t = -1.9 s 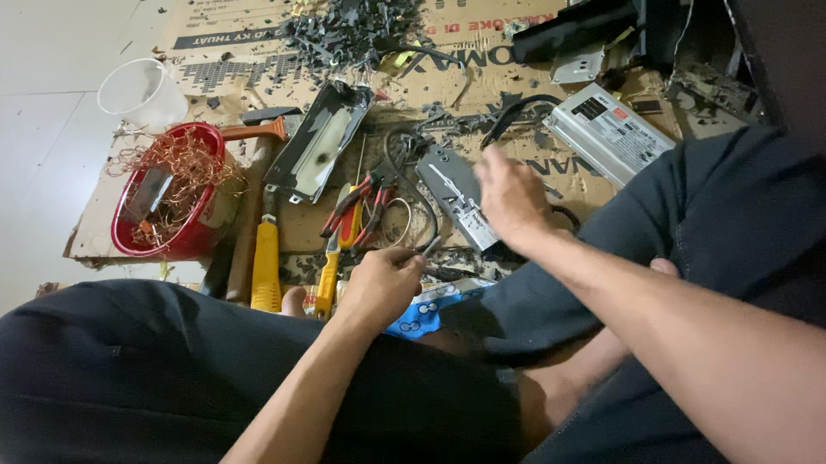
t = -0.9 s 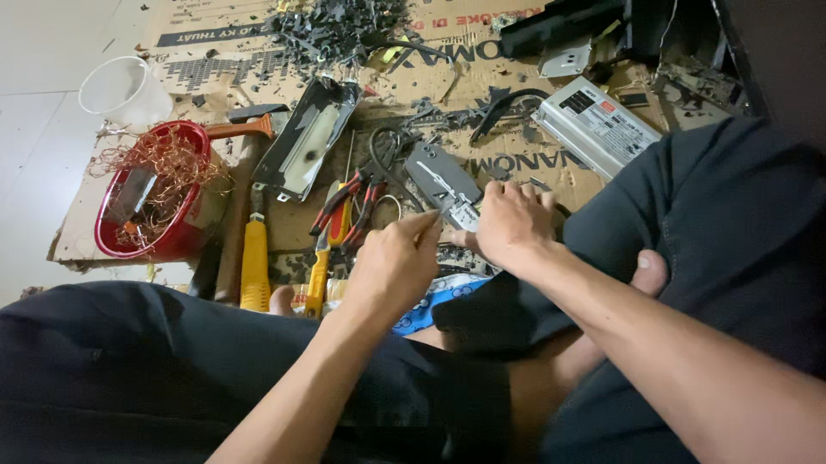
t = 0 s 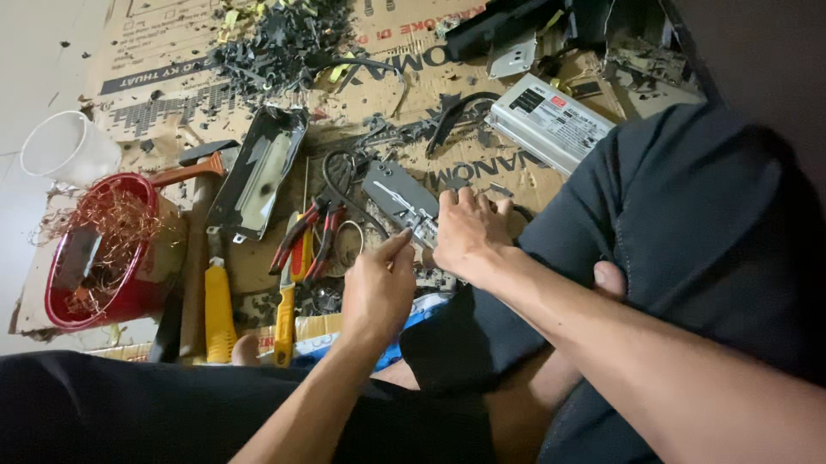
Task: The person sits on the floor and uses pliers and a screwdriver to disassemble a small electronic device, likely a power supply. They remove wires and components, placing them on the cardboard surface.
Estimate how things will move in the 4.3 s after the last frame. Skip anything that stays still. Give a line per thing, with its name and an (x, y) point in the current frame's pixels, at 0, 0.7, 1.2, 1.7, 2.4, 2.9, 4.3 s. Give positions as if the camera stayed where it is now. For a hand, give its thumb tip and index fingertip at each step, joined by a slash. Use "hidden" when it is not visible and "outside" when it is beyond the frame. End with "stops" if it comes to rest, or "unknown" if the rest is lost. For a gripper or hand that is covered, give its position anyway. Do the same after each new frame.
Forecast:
wood-handled screwdriver: (414, 228) (417, 220) (409, 230) (410, 230) (405, 245) (413, 231) (412, 213)
left hand: (411, 248)/(417, 233) (417, 236)/(418, 223) (415, 246)/(408, 252) (398, 231)/(419, 249) (402, 262)/(409, 275) (417, 245)/(413, 241) (414, 227)/(417, 218)
right hand: (442, 243)/(450, 210) (416, 226)/(431, 206) (411, 214)/(418, 200) (418, 221)/(427, 204) (417, 205)/(413, 198) (432, 196)/(421, 184) (425, 202)/(417, 189)

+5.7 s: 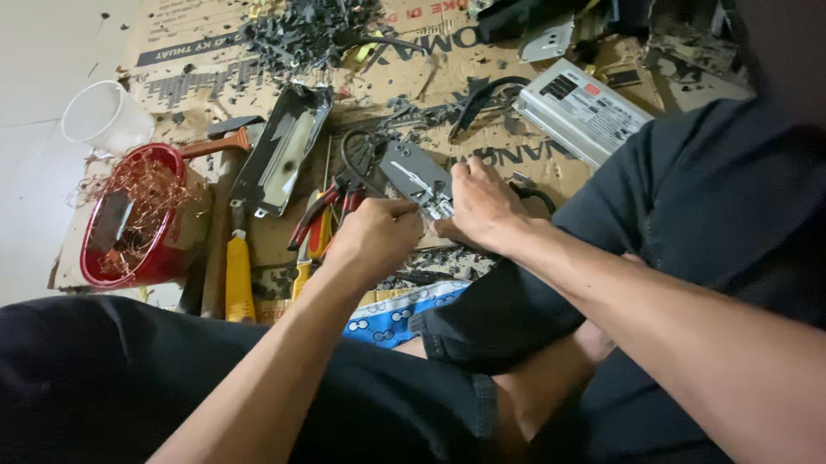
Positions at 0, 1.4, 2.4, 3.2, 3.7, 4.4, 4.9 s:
left hand: (419, 216)/(427, 208) (416, 220)/(423, 218) (410, 222)/(415, 216) (414, 218)/(427, 217) (415, 220)/(429, 223) (425, 221)/(434, 214) (443, 233)/(445, 225)
right hand: (477, 197)/(461, 182) (439, 195)/(460, 183) (451, 179)/(467, 163) (471, 196)/(463, 189) (461, 214)/(461, 183) (441, 223)/(482, 193) (484, 193)/(479, 189)

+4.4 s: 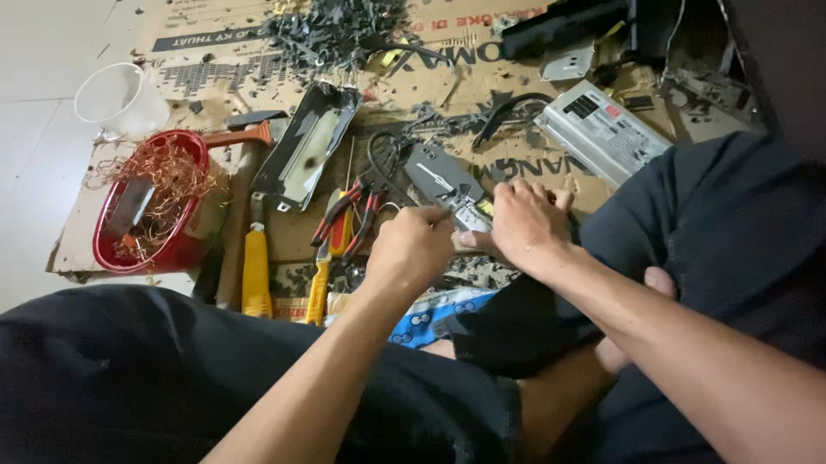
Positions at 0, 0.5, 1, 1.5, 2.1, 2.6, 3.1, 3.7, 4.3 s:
wood-handled screwdriver: (450, 213) (457, 211) (463, 209) (470, 207) (454, 214) hidden hidden hidden (467, 208)
dark grey potted power supply module: (448, 186) (446, 187) (439, 175) (447, 188) (448, 191) (469, 207) (445, 176) (446, 171) (450, 188)
left hand: (450, 226)/(456, 220) (465, 239)/(464, 232) (461, 214)/(460, 220) (465, 233)/(466, 219) (451, 227)/(459, 222) (473, 197)/(458, 194) (465, 216)/(459, 227) (472, 198)/(467, 207) (465, 222)/(467, 216)
right hand: (460, 230)/(499, 203) (503, 203)/(496, 199) (484, 223)/(497, 202) (481, 226)/(498, 202) (499, 173)/(503, 182) (463, 229)/(500, 206) (479, 213)/(499, 197) (484, 196)/(488, 198) (485, 185)/(489, 190)

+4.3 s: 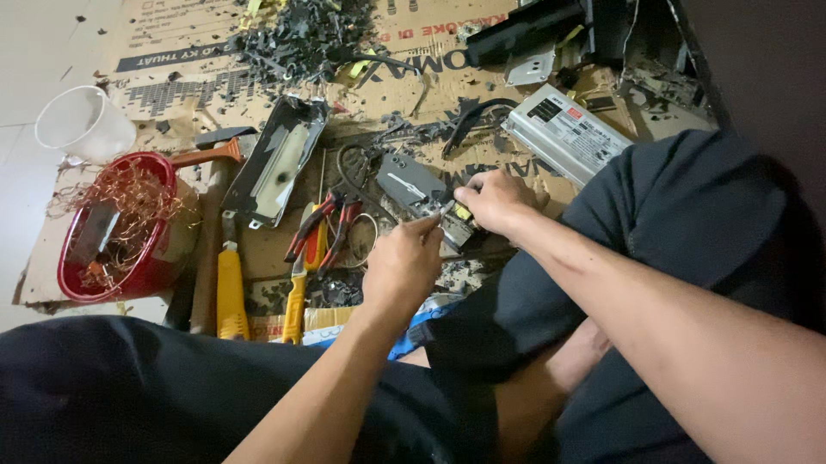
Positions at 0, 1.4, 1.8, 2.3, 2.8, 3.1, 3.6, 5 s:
wood-handled screwdriver: (440, 215) (432, 228) (419, 236) (411, 237) (372, 307) stops
yellow utility knife: (294, 304) (294, 304) (294, 304) (294, 304) (313, 232) (294, 302) (283, 235) (338, 269)
left hand: (439, 229)/(442, 222) (433, 247)/(435, 233) (417, 250)/(423, 243) (409, 259)/(416, 259) (326, 253)/(319, 259) (297, 287)/(279, 282) (298, 252)/(281, 267) (405, 250)/(386, 266)
right hand: (459, 190)/(464, 195) (515, 150)/(514, 173) (458, 218)/(465, 203) (462, 229)/(461, 201) (453, 243)/(461, 200) (461, 235)/(459, 207) (469, 230)/(459, 219) (449, 219)/(443, 210)

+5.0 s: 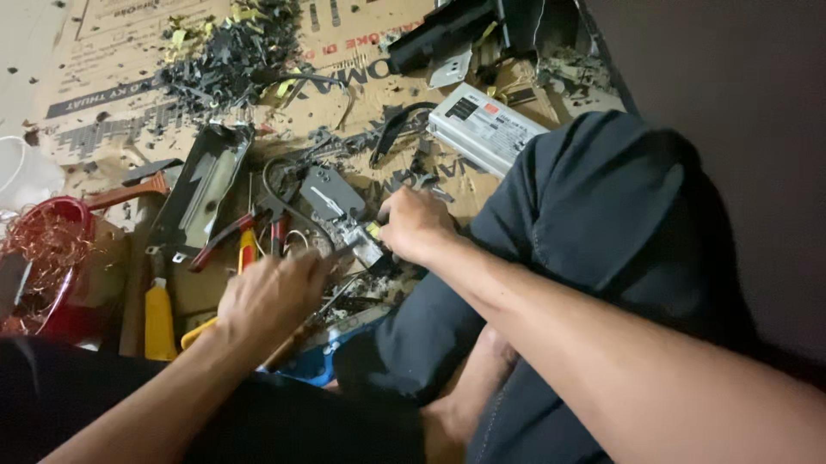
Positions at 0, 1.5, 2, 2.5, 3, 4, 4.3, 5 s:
yellow utility knife: (265, 294) (277, 296) (273, 300) (303, 303) (289, 305) (285, 301) (287, 297) (286, 304)
left hand: (331, 266)/(317, 285) (349, 262)/(332, 285) (350, 261)/(335, 289) (354, 270)/(340, 290) (357, 269)/(346, 286) (342, 260)/(337, 280) (348, 259)/(350, 277) (353, 271)/(345, 281)
right hand: (384, 229)/(379, 221) (361, 236)/(354, 223) (369, 240)/(364, 231) (385, 229)/(382, 225) (399, 228)/(389, 238) (391, 234)/(381, 226) stops

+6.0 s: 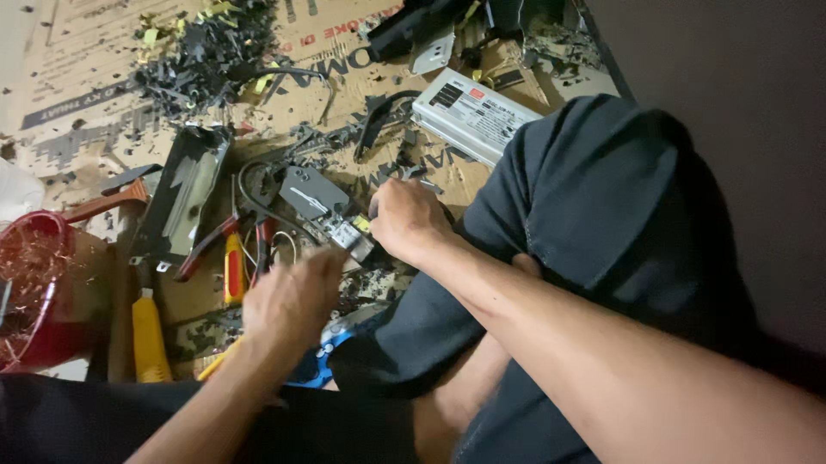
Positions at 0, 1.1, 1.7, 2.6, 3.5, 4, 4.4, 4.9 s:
yellow utility knife: (274, 312) (270, 310) (272, 318) (268, 311) (257, 302) (261, 303) (262, 309) (269, 306)
left hand: (346, 274)/(340, 288) (345, 265)/(340, 286) (356, 277)/(341, 295) (339, 256)/(328, 281) (334, 253)/(324, 280) (334, 247)/(323, 273) (341, 257)/(335, 278) (339, 255)/(335, 275)
right hand: (380, 219)/(366, 227) (374, 218)/(369, 224) (375, 214)/(369, 219) (373, 216)/(367, 223) (376, 220)/(372, 230) (379, 216)/(378, 232) (379, 219)/(377, 233) (380, 215)/(383, 222)

